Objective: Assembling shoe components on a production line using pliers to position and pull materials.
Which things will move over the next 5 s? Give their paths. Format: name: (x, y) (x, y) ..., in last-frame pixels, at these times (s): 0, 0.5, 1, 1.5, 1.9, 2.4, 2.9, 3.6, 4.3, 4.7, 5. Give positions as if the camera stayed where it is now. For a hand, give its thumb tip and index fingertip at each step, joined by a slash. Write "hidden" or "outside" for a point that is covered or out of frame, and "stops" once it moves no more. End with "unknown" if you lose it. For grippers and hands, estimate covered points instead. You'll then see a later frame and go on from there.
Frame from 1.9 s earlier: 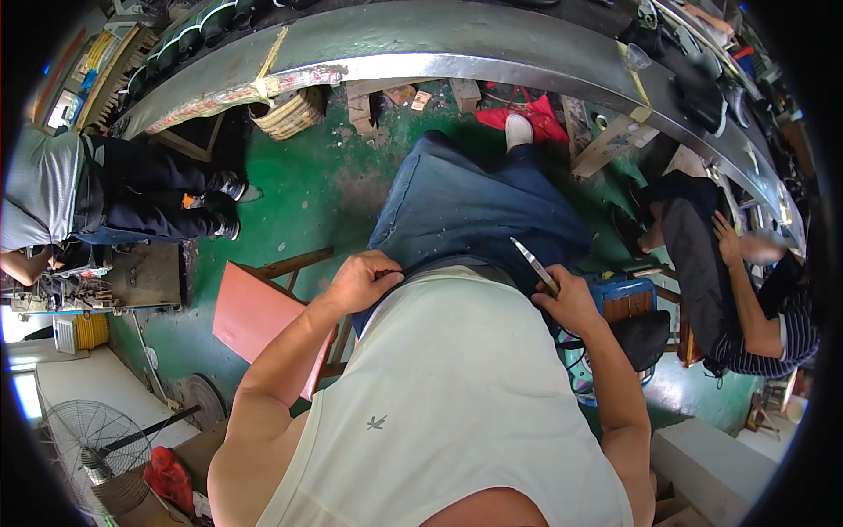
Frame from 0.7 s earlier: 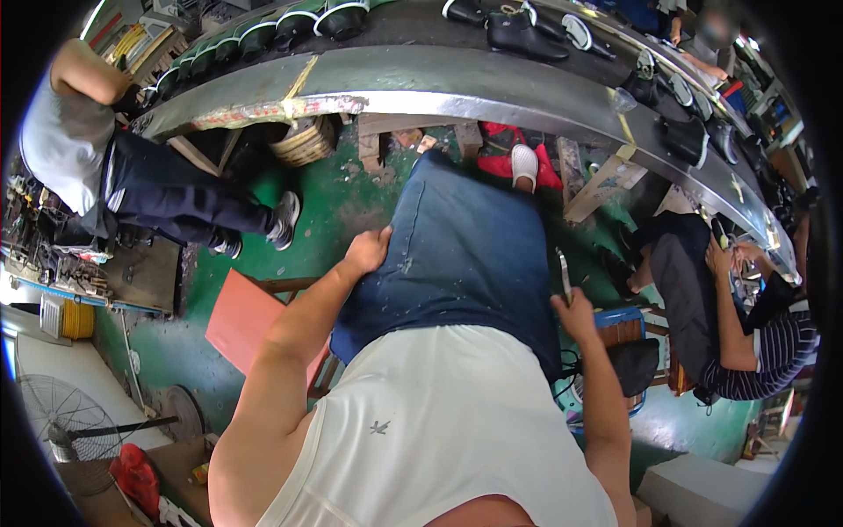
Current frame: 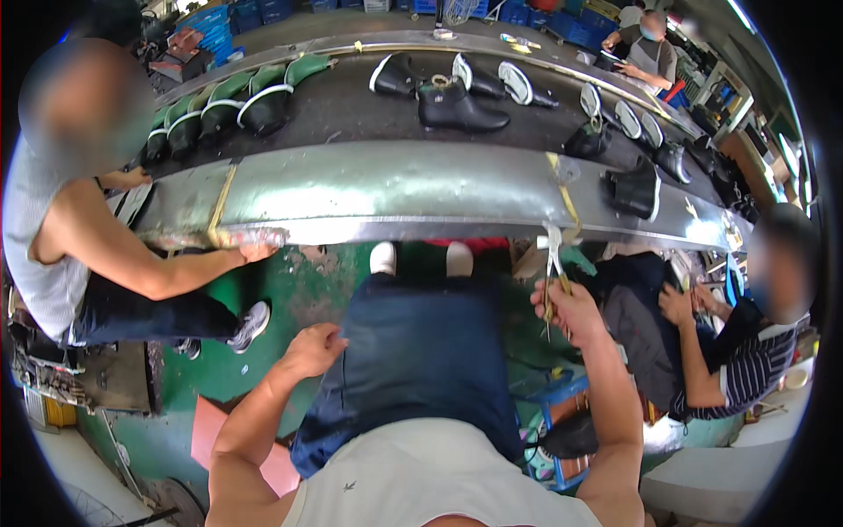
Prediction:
metal lasting pliers with yellowish handles: (553, 267) (530, 112) (533, 101) (573, 122) (490, 368) (511, 379) (477, 355) (411, 335) (410, 343) (415, 330) (416, 330)
black ankle boot on green last with white underside: (527, 87) (527, 87) (524, 80) (528, 87) (430, 340) (434, 366) (380, 337) (370, 352) (376, 353) (388, 345) (388, 344)
left hand: (343, 348)/(334, 337) (381, 211)/(372, 189) (378, 219)/(370, 196) (382, 213)/(363, 177) (388, 366)/(378, 338) (478, 371)/(479, 333) (392, 331)/(378, 273) (367, 323)/(366, 296) (373, 317)/(372, 295) (382, 325)/(379, 283) (362, 363)/(368, 359)
right hand: (547, 287)/(537, 285) (528, 107)/(525, 109) (530, 96)/(526, 99) (566, 131)/(557, 129) (490, 381)/(477, 374) (510, 408)/(501, 401) (478, 385)/(472, 376) (416, 364)/(415, 363) (428, 371)/(427, 358) (415, 346)/(422, 350) (398, 361)/(420, 347)

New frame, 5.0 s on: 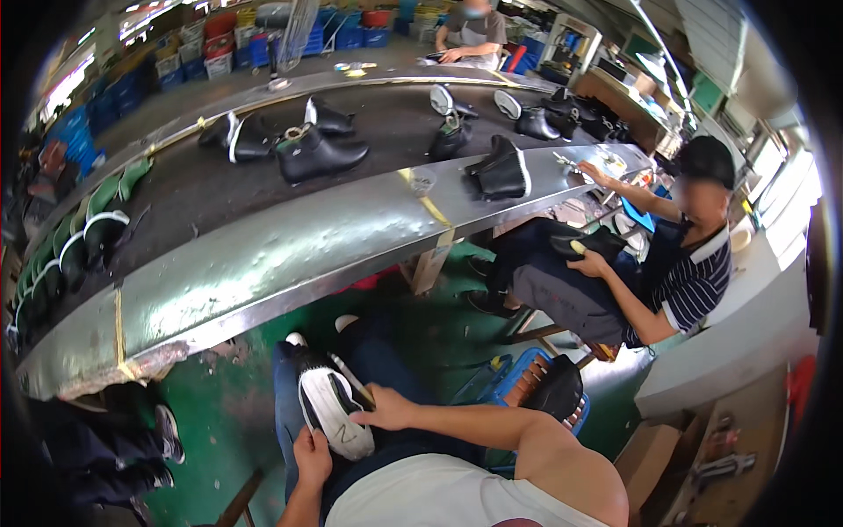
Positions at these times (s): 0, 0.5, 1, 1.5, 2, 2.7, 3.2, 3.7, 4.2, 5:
metal lasting pliers with yellowish handles: (353, 382) (388, 380) (423, 376) (408, 408) (402, 407) (396, 382) (385, 398) (381, 384) (369, 375) (391, 374)
black ankle boot on green last with white underside: (335, 406) (360, 402) (382, 389) (385, 388) (378, 389) (379, 383) (370, 387) stops
left hand: (320, 433)/(323, 426) (341, 428)/(349, 411) (380, 422)/(353, 385) (389, 427)/(354, 388) (389, 423)/(348, 392) (399, 413)/(357, 394) (334, 388)/(352, 390) (340, 390)/(340, 383) (342, 392)/(334, 384) (361, 400)/(350, 375)
right hand: (351, 418)/(365, 396) (390, 419)/(383, 406) (425, 395)/(419, 391) (437, 409)/(418, 392) (429, 417)/(414, 398) (419, 389)/(427, 381) (399, 415)/(402, 406) (403, 386)/(389, 366) (392, 388)/(397, 384) (411, 386)/(416, 379)

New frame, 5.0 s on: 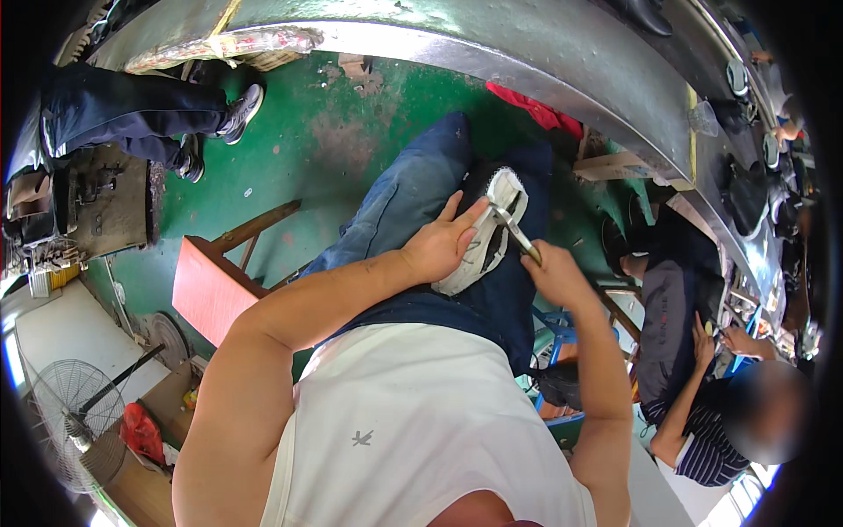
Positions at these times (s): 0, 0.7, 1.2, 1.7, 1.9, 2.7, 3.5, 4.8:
metal lasting pliers with yellowish handles: (516, 232) (515, 205) (505, 247) (545, 269) (555, 273) (535, 272) (534, 242) (540, 242)
black ankle boot on green last with white underside: (485, 229) (489, 227) (483, 228) (495, 204) (499, 179) (508, 228) (504, 218) (512, 201)
left hand: (469, 232)/(480, 198) (480, 257)/(495, 216) (459, 252)/(447, 213) (451, 251)/(468, 187) (494, 171)/(497, 104) (486, 201)/(488, 191) (477, 213)/(479, 191) (500, 236)/(489, 171)
right hand: (523, 263)/(531, 259) (518, 232)/(529, 238) (503, 266)/(506, 265) (535, 286)/(524, 285) (538, 294)/(533, 290) (543, 307)/(551, 272) (564, 257)/(560, 242) (559, 263)/(561, 220)

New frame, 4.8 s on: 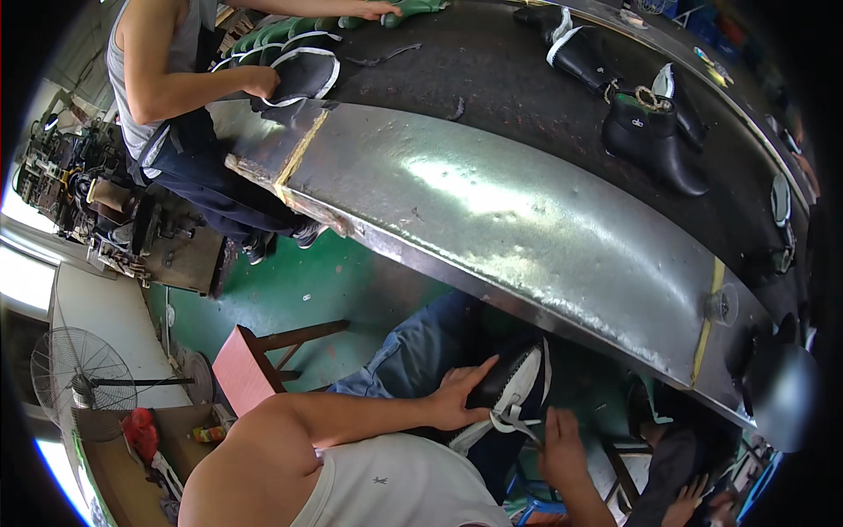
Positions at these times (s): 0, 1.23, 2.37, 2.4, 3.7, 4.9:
metal lasting pliers with yellowish handles: (524, 428) (532, 419) (520, 435) (513, 440) (482, 440) (478, 473)
black ankle boot on green last with white underside: (506, 390) (494, 393) (492, 390) (491, 390) (496, 395) (515, 294)
left hand: (486, 419)/(493, 359) (484, 397)/(506, 370) (490, 407)/(489, 348) (491, 406)/(490, 346) (462, 431)/(471, 373) (452, 281)/(517, 306)
right hand: (538, 448)/(549, 412) (524, 440)/(515, 441) (507, 454)/(511, 454) (506, 462)/(510, 462) (485, 458)/(491, 457) (504, 465)/(528, 444)

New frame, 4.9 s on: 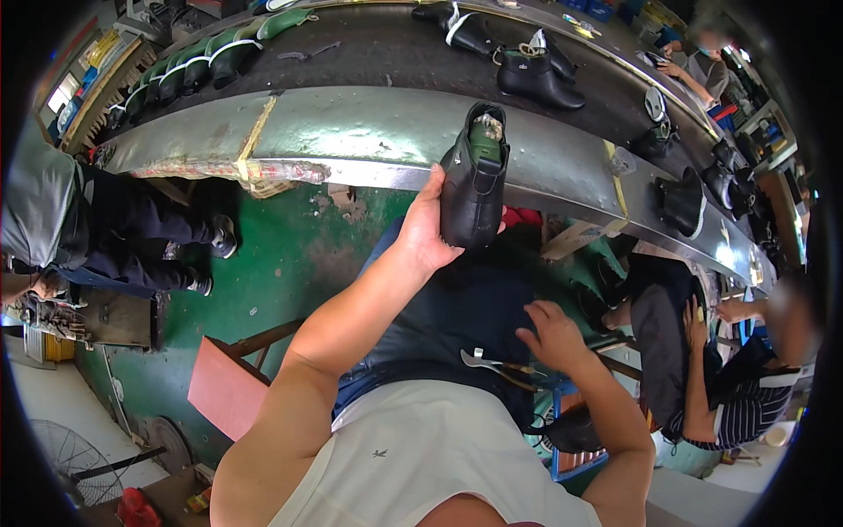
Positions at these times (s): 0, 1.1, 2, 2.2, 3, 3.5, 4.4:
black ankle boot on green last with white underside: (474, 178) (438, 105) (440, 64) (440, 64) (451, 62) (462, 68) (442, 67)
left hand: (435, 165)/(484, 171) (448, 142)/(420, 104) (429, 85)/(392, 74) (416, 87)/(394, 80) (445, 46)/(431, 32) (448, 72)/(448, 59) (431, 76)/(418, 52)
right hand: (520, 335)/(529, 309) (560, 186)/(576, 162) (563, 190)/(577, 167) stops

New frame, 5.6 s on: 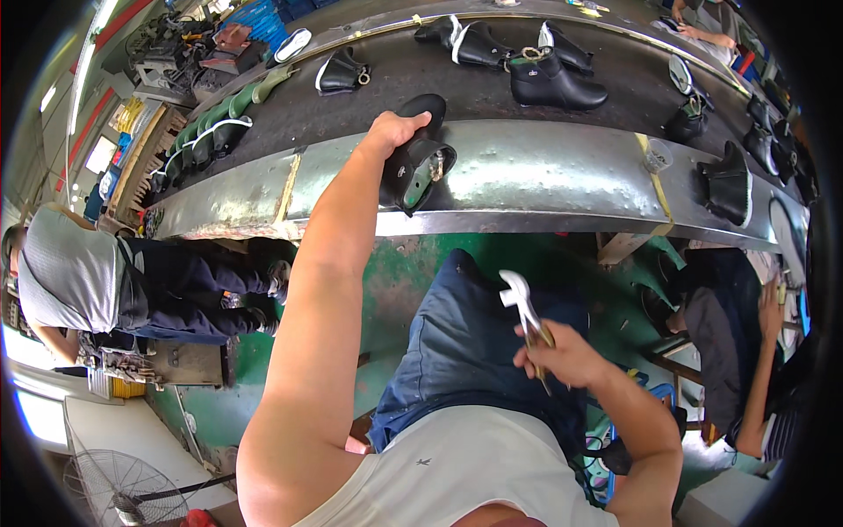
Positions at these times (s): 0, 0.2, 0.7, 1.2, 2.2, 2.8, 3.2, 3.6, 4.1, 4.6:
metal lasting pliers with yellowish handles: (529, 320) (491, 231) (490, 190) (486, 186) (593, 166) (591, 163) (583, 161) (601, 168) (618, 179) (618, 179)
black ankle boot on green last with white underside: (416, 155) (417, 158) (419, 163) (422, 166) (421, 161) (438, 78) (439, 86) (466, 79) stops
left hand: (429, 119)/(400, 130) (428, 119)/(402, 131) (431, 119)/(392, 121) (437, 119)/(394, 120) (443, 237)/(425, 186) (390, 47)/(400, 59) (381, 73)/(395, 83) (407, 124)/(393, 110) (406, 391)/(406, 377) (413, 396)/(417, 390)
right hand: (529, 356)/(516, 338) (511, 256)/(507, 225) (527, 222)/(518, 181) (519, 212)/(518, 197) (601, 184)/(609, 163) (601, 182)/(610, 164) (595, 183)/(604, 167) (609, 187)/(617, 171) (526, 364)/(536, 360) (532, 412)/(531, 405)

